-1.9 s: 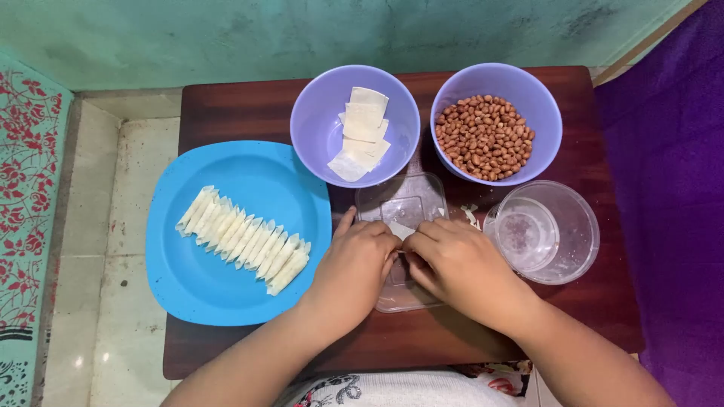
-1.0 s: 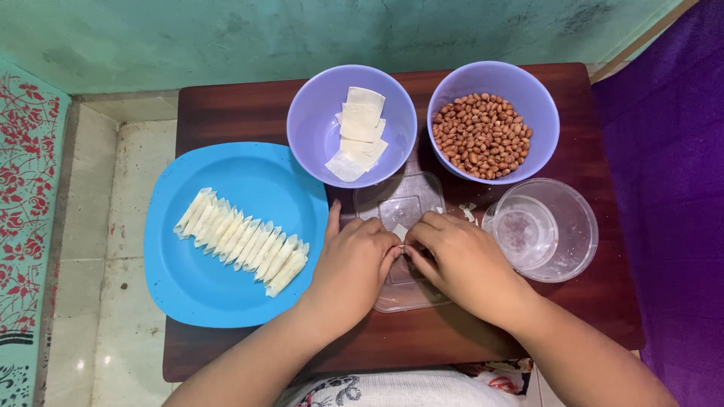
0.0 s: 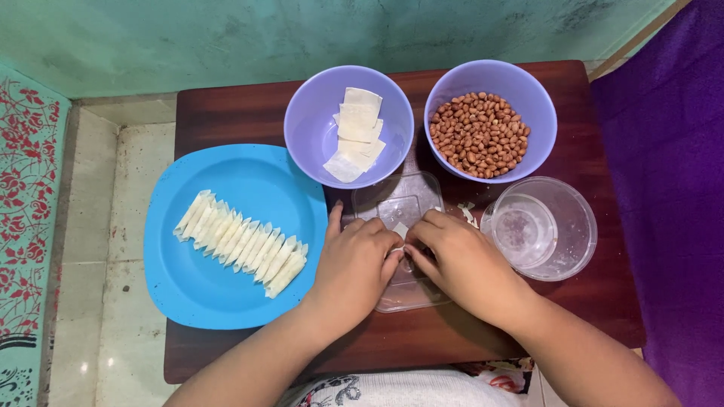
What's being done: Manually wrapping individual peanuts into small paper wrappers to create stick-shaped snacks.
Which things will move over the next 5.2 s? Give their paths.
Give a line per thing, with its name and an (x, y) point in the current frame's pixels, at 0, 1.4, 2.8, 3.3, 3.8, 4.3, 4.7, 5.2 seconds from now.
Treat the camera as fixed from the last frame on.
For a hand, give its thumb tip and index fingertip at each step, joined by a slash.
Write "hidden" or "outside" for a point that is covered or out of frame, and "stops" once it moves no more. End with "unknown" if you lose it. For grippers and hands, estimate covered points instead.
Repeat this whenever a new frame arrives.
left hand: (401, 256)/(398, 248) (398, 256)/(394, 248) (398, 244)/(393, 236) (397, 243)/(392, 244) (392, 252)/(388, 254) (389, 251)/(389, 254) (389, 251)/(387, 262) (394, 254)/(392, 251)
right hand: (413, 251)/(414, 246) (410, 255)/(413, 247) (410, 249)/(412, 241) (480, 225)/(456, 211) (524, 223)/(532, 243) (549, 201)/(522, 190) (426, 252)/(408, 241) (424, 252)/(412, 251)

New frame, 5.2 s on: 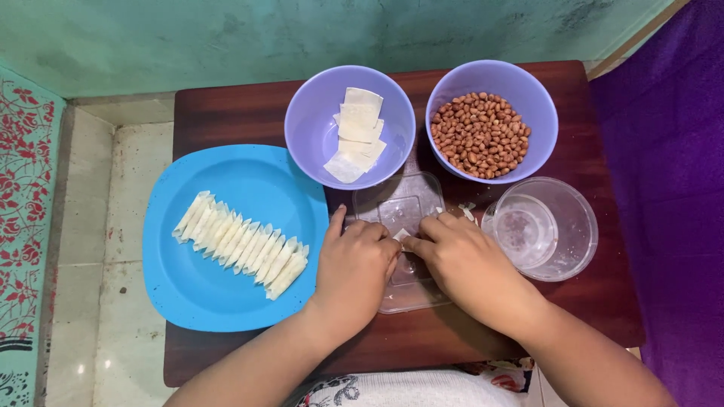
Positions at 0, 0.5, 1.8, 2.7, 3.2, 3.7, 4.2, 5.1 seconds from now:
small white wrapper rolled into a stick: (403, 239) (405, 241) (404, 242) (400, 239) (404, 230) (405, 224) (407, 229) (398, 254)
left hand: (396, 254)/(394, 251) (396, 255)/(395, 251) (401, 249)/(396, 247) (392, 243)/(390, 239) (405, 243)/(398, 250) (414, 237)/(415, 227) (415, 234)/(416, 223) (399, 265)/(400, 220)
right hand: (426, 252)/(414, 252) (427, 249)/(422, 248) (421, 256)/(414, 248) (411, 250)/(414, 243) (410, 240)/(407, 231) (421, 229)/(418, 225) (414, 234)/(412, 219) (408, 257)/(399, 247)

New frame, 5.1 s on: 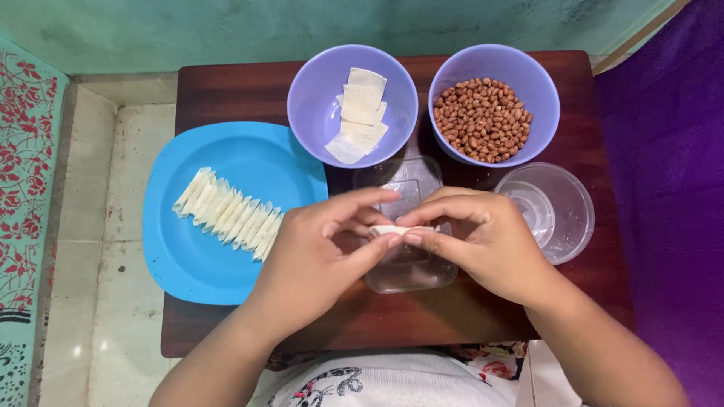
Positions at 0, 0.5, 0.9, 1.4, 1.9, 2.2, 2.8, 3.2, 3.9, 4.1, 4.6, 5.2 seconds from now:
small white wrapper rolled into a stick: (398, 231) (305, 249) (275, 255) (280, 251) (282, 246) stops
small white square wrapper: hidden hidden hidden hidden hidden hidden hidden hidden (364, 101) (366, 95) (405, 205) (403, 226)
left hand: (399, 241)/(401, 198) (297, 261)/(298, 252) (269, 263)/(270, 256) (275, 261)/(274, 255) (273, 257)/(272, 257) (273, 256)/(270, 254) (275, 253)/(275, 250) (300, 169)/(297, 153) (331, 97)/(339, 111) (351, 99)/(344, 102) (384, 227)/(390, 220) (394, 236)/(387, 219)
right hand: (408, 235)/(399, 225) (306, 249)/(302, 248) (279, 250)/(278, 254) (287, 249)/(288, 251) (289, 243)/(290, 243) (289, 243)/(291, 243) (289, 238)/(291, 236) (353, 95)/(346, 94) (375, 127)/(346, 105) (399, 139)/(388, 94) (413, 220)/(410, 210) (426, 229)/(411, 224)

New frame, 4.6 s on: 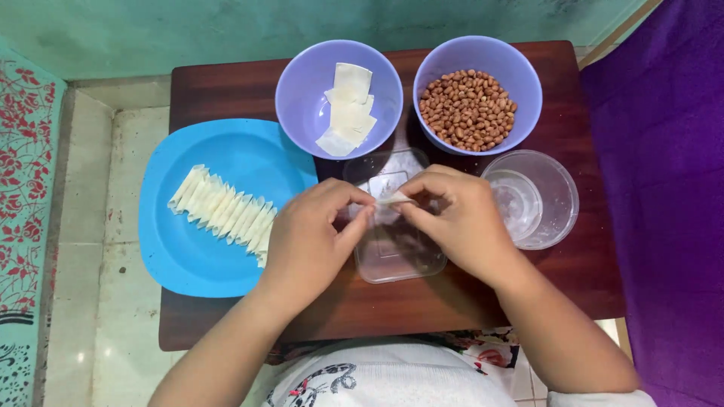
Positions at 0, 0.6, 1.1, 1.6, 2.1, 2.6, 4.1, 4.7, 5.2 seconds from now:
small white square wrapper: (389, 192) (392, 218) (392, 215) (385, 223) (390, 219) (391, 217) stops
left hand: (369, 214)/(374, 207) (382, 225)/(375, 209) (378, 225)/(376, 223) (379, 210)/(374, 155) (375, 222)/(381, 194) (383, 228)/(383, 218) (400, 233)/(406, 214) (445, 119)/(450, 124) (418, 197)/(418, 178)
right hand: (398, 207)/(394, 197) (413, 217)/(399, 213) (397, 250)/(399, 221) (392, 214)/(382, 185) (396, 208)/(388, 193) (405, 227)/(398, 219) (464, 182)/(461, 167) (468, 140)/(478, 133) (441, 190)/(439, 173)

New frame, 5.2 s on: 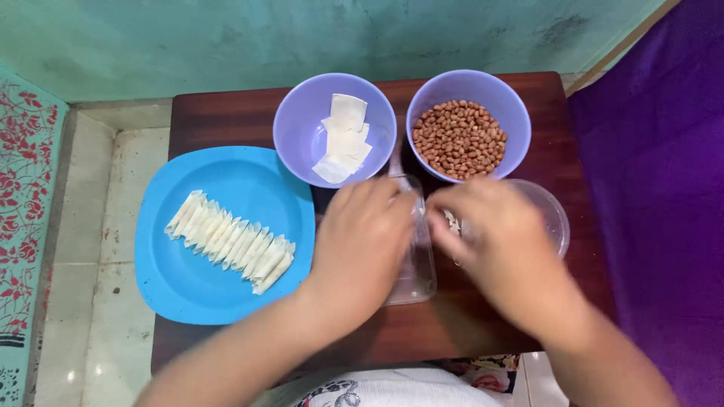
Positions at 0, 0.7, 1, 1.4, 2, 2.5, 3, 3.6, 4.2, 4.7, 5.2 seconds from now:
left hand: (411, 225)/(411, 207) (374, 248)/(378, 227) (379, 249)/(381, 230) (377, 250)/(380, 230) (376, 252)/(379, 230) (372, 256)/(382, 231) (377, 258)/(384, 236) (382, 259)/(382, 239) (380, 248)/(382, 240) (383, 245)/(382, 239) (385, 248)/(378, 245)
right hand: (434, 219)/(430, 204) (396, 252)/(388, 242) (394, 254)/(387, 245) (394, 255)/(385, 247) (398, 253)/(390, 247) (398, 265)/(403, 257) (399, 269)/(402, 259) (395, 261)/(402, 254) (395, 253)/(395, 243) (393, 248)/(394, 247) (397, 259)/(396, 247)

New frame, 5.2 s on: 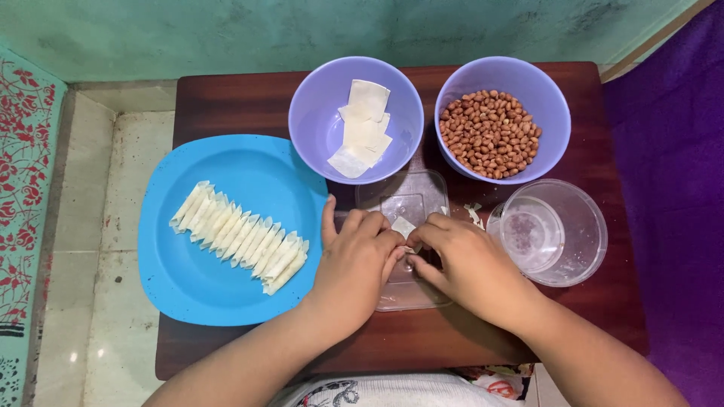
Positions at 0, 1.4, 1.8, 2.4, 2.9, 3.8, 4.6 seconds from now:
right hand: (419, 262)/(417, 249) (416, 253)/(412, 247) (413, 252)/(408, 240) (414, 258)/(416, 250) (415, 256)/(415, 248) (414, 256)/(417, 248) (421, 252)/(415, 227)

